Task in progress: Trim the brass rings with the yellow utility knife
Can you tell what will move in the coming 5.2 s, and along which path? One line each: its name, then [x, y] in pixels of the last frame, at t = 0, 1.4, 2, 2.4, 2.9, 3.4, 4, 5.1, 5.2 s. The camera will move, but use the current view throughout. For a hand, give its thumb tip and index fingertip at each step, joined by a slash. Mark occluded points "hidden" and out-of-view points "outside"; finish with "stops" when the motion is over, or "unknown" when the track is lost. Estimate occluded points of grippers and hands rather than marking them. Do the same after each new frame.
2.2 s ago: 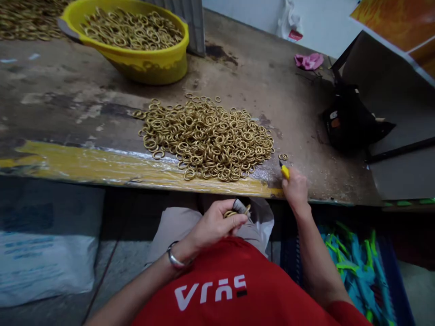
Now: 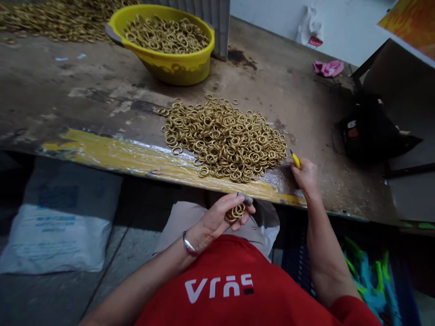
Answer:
yellow utility knife: [296, 160] [288, 183] [264, 170] [268, 195] [264, 203] [259, 214] [292, 187] [268, 210] [268, 216]
handful of brass rings: [236, 213] [238, 222] [231, 216] [233, 204] [230, 208] [229, 211] [245, 236] hidden hidden
brass ring: hidden hidden hidden [251, 196] [247, 202] [250, 204] [263, 234] hidden hidden
left hand: [247, 198]/[249, 206] [259, 225]/[251, 232] [244, 199]/[244, 206] [244, 203]/[245, 196] [246, 207]/[245, 208] [248, 210]/[244, 215] [261, 241]/[257, 247] [249, 221]/[250, 222] [247, 224]/[249, 226]
right hand: [291, 164]/[292, 169] [285, 187]/[282, 189] [266, 174]/[261, 173] [255, 190]/[259, 195] [251, 200]/[255, 208] [263, 217]/[255, 214] [288, 190]/[285, 192] [254, 211]/[258, 214] [252, 215]/[257, 221]

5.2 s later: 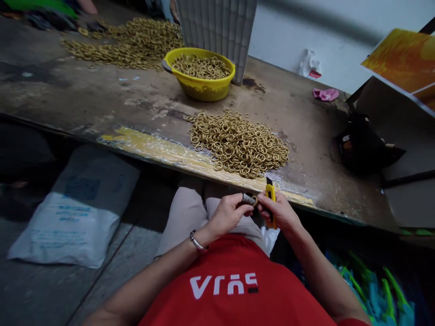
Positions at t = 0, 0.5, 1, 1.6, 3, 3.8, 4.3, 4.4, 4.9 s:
yellow utility knife: [271, 197] [258, 212] [260, 177] [276, 165] [253, 174] [268, 177] [262, 191] [261, 192] [278, 173]
left hand: [253, 206]/[254, 209] [248, 208]/[248, 212] [251, 204]/[247, 206] [246, 174]/[244, 180] [241, 187]/[239, 191] [248, 178]/[246, 182] [255, 184]/[251, 189] [255, 184]/[252, 188] [252, 190]/[251, 194]
right hand: [258, 194]/[261, 204] [263, 212]/[257, 211] [267, 181]/[259, 174] [263, 163]/[265, 170] [263, 179]/[255, 175] [255, 175]/[255, 181] [263, 191]/[256, 188] [266, 193]/[257, 189] [280, 179]/[276, 180]

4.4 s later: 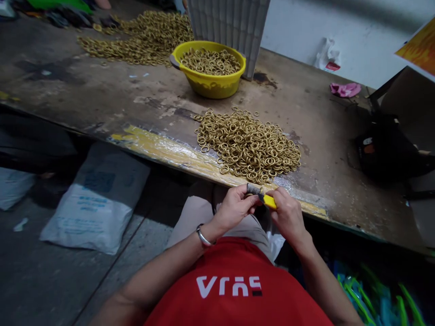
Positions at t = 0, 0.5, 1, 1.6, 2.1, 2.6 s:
yellow utility knife: [269, 201] [288, 180] [284, 194] [286, 198] [279, 201] [266, 209]
left hand: [264, 196]/[260, 198] [260, 201]/[259, 205] [262, 204]/[258, 202] [259, 204]/[255, 204] [264, 207]/[262, 205] [262, 204]/[256, 207]
right hand: [275, 203]/[266, 198] [290, 187]/[286, 187] [266, 196]/[264, 195] [268, 199]/[264, 199] [263, 200]/[260, 201] [273, 212]/[262, 203]

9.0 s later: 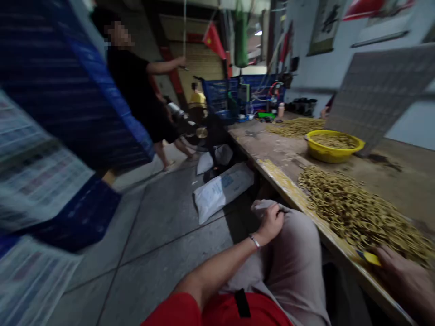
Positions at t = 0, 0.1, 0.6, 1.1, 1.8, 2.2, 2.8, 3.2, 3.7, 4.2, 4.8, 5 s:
yellow utility knife: [371, 258] [361, 249] [366, 263] [375, 263] [368, 231] [370, 240] [349, 246] [340, 254] [341, 238] [357, 235] [340, 251] [338, 251]
brass ring: hidden hidden hidden hidden [345, 223] [344, 231] [332, 231] [335, 238] [330, 227] hidden hidden hidden
left hand: [277, 210]/[280, 214] [278, 212]/[284, 213] [325, 218]/[322, 222] [331, 217]/[326, 220] [347, 219]/[341, 229] [344, 230]/[338, 238] [332, 229]/[327, 234] [331, 234]/[330, 238] [332, 226]/[325, 229] [331, 232]/[330, 229] [330, 224]/[326, 232] [333, 228]/[329, 234]
right hand: [362, 255]/[362, 253] [363, 251]/[365, 256] [373, 256]/[373, 262] [380, 256]/[377, 265] [350, 221]/[343, 223] [348, 228]/[342, 231] [341, 240]/[336, 235] [341, 249]/[335, 249] [353, 249]/[342, 239] [345, 220]/[345, 233] [339, 251]/[335, 251] [342, 257]/[335, 250]

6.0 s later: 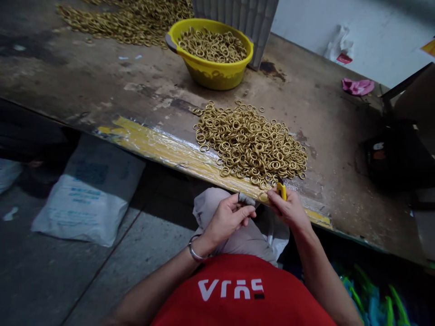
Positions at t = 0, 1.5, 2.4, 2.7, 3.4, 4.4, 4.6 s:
yellow utility knife: [282, 191] [266, 216] [281, 195] [272, 204] [265, 218] [288, 198] [284, 205]
brass ring: [264, 197] [260, 208] hidden hidden hidden hidden hidden
brass ring: hidden hidden [261, 195] [257, 203] [260, 209] hidden hidden
brass ring: hidden hidden hidden hidden hidden [264, 201] [259, 211]
small bunch of brass rings: hidden hidden [242, 203] [239, 207] hidden [240, 221] [247, 227]
left hand: [255, 207]/[253, 211] [257, 216]/[255, 220] [258, 205]/[255, 201] [255, 207]/[252, 208] [260, 217]/[255, 218] [252, 205]/[251, 208] [256, 215]/[258, 216]
right hand: [268, 191]/[273, 201] [271, 213]/[267, 212] [266, 190]/[269, 197] [259, 198]/[262, 206] [271, 218]/[264, 215] [271, 197]/[272, 206] [266, 207]/[263, 214]

